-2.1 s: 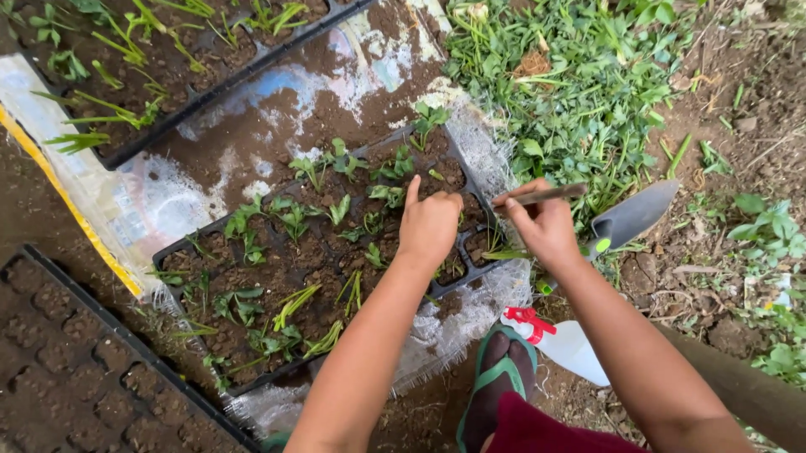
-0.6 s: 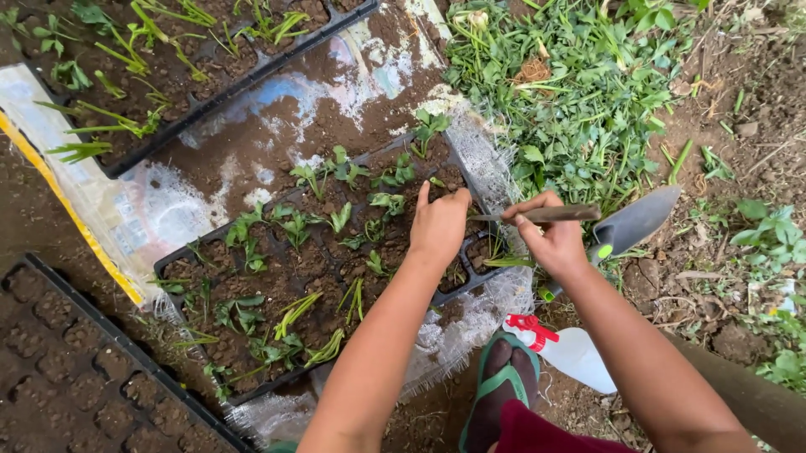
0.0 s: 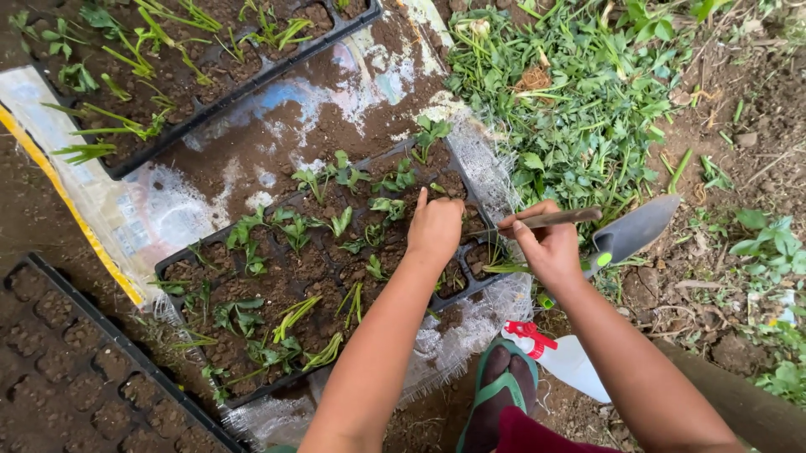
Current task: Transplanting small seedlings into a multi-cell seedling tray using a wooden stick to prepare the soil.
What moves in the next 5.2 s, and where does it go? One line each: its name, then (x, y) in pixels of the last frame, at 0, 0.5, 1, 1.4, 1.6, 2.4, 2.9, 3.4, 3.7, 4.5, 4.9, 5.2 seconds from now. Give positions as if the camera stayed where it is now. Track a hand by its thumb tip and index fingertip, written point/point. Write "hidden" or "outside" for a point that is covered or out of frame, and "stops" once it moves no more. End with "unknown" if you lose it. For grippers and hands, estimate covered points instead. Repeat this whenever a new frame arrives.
knife with wooden handle: (534, 221) (521, 221) (541, 193) (523, 191) (539, 195) (527, 385) (489, 340) (388, 348) (385, 343) (394, 333) (399, 319) (383, 320)
left hand: (448, 218)/(457, 217) (445, 218)/(455, 214) (443, 221)/(459, 201) (281, 400)/(300, 358) outside outside outside outside outside (317, 315)/(323, 298) (331, 300)/(330, 299) (337, 299)/(335, 298)
right hand: (518, 222)/(519, 218) (510, 229)/(510, 220) (546, 184)/(542, 193) (529, 183)/(522, 187) (543, 189)/(538, 187) (514, 428)/(525, 379) (491, 380)/(489, 353) (427, 348)/(394, 345) (416, 348)/(391, 343) (421, 345)/(403, 333) (437, 342)/(412, 324) (414, 338)/(396, 325)

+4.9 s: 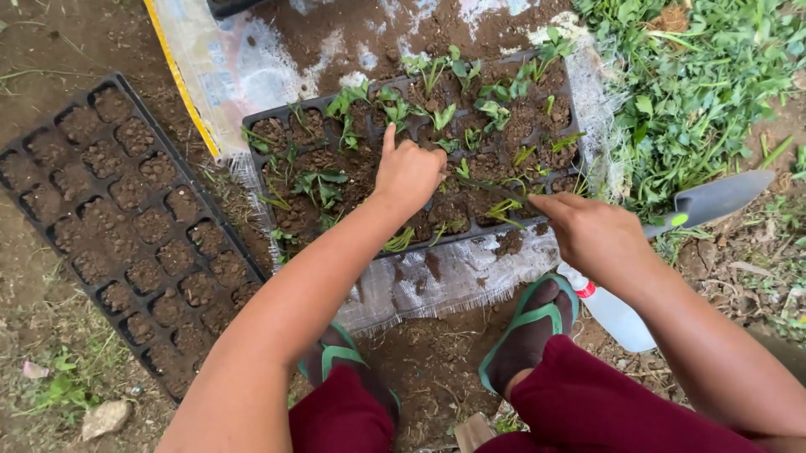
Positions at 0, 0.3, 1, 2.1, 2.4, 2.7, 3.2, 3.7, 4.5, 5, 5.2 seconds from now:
knife with wooden handle: (521, 194) (506, 191) (497, 203) (503, 208) (506, 222) (516, 236) (485, 296) (481, 289) (484, 284) stops
left hand: (436, 175)/(434, 175) (442, 176)/(439, 175) (442, 172)/(439, 172) (314, 162)/(312, 141) (232, 287)/(241, 268) (238, 300)/(250, 284) (304, 228)/(301, 216) (306, 208)/(303, 207) (312, 208)/(305, 201) (295, 193)/(296, 188) (324, 191)/(325, 193)
right hand: (558, 220)/(532, 201) (538, 211)/(516, 200) (532, 212)/(507, 210) (532, 218)/(508, 210) (534, 232)/(512, 220) (545, 255)/(523, 234) (510, 301)/(494, 294) (506, 295)/(493, 288) (507, 292)/(494, 284) stops

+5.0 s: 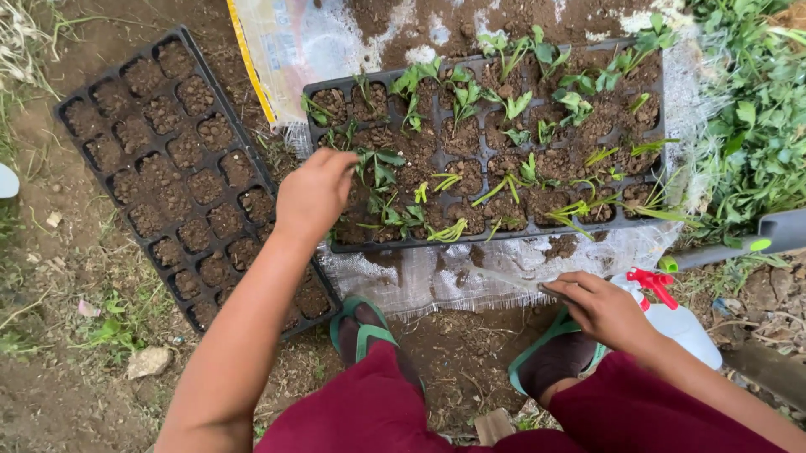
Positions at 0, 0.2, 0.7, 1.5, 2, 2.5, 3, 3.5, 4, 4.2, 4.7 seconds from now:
knife with wooden handle: (539, 289) (538, 288) (553, 297) (435, 157) (424, 143) (409, 169) (442, 140) (546, 146) (615, 364) (601, 354) (538, 359)
small dark green leafy seedling: (368, 164) (368, 164) (368, 164) (368, 164) (368, 164) (362, 166) (312, 172) (370, 221) (517, 305) (509, 318) (467, 308)
left hand: (354, 173)/(354, 168) (382, 174)/(382, 176) (369, 133)/(358, 119) (364, 196)/(362, 184) (350, 182)/(352, 171) (350, 183)/(344, 163) (298, 177)/(282, 161) (344, 255)/(326, 225) (523, 346)/(511, 315) (517, 353)/(502, 330) (501, 332)/(514, 321)
right hand: (566, 303)/(552, 291) (565, 302)/(551, 290) (564, 308)/(552, 294) (476, 166)/(442, 153) (447, 151)/(437, 143) (436, 166)/(421, 165) (467, 134)/(452, 128) (621, 175)/(627, 149) (559, 385)/(558, 368) (551, 380)/(550, 365) (524, 353)/(517, 351)

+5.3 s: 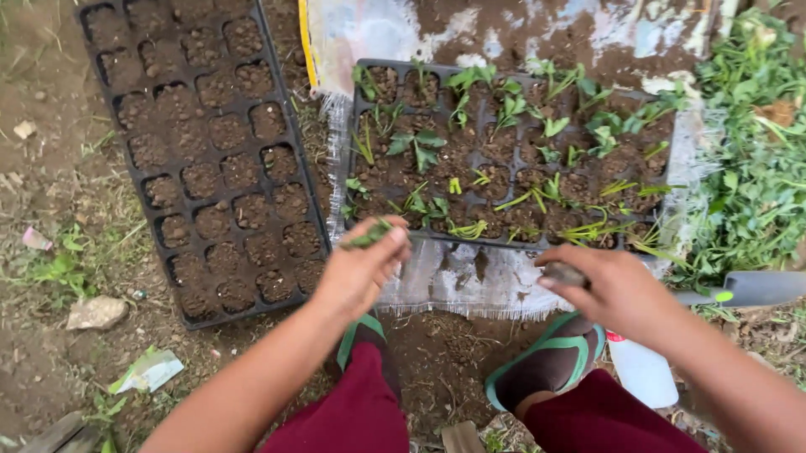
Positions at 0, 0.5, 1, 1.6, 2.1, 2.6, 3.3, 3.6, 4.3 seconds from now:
knife with wooden handle: (563, 273) (513, 324) stops
small dark green leafy seedling: (368, 235) (333, 174) (345, 166) (377, 171) (391, 172) (399, 173) (392, 175) (395, 176) (406, 189)
left hand: (402, 233)/(402, 222) (352, 170)/(351, 159) (351, 159)/(357, 150) (377, 173)/(380, 159) (388, 179)/(387, 165) (390, 177)/(390, 161) (393, 175)/(388, 156) (394, 179)/(388, 160) (385, 185)/(394, 171)
right hand: (545, 288)/(532, 268) (456, 276)/(438, 266) (425, 158)/(426, 149) (426, 181)/(420, 175) (427, 188)/(422, 176) (421, 189)/(419, 178) (407, 185)/(409, 166) (421, 190)/(423, 169) (410, 173)/(414, 173)

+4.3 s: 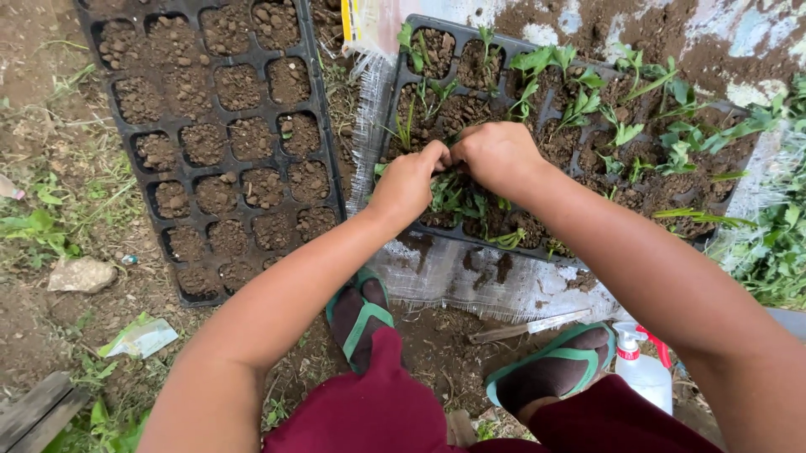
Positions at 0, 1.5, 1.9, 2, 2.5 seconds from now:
white spray bottle with red trigger: (644, 372) (644, 372) (649, 374) (662, 362) outside
small dark green leafy seedling: (447, 176) (453, 134) stops
right hand: (460, 163)/(464, 163) (757, 403)/(770, 388) (629, 368)/(655, 352) (649, 375)/(673, 363) outside

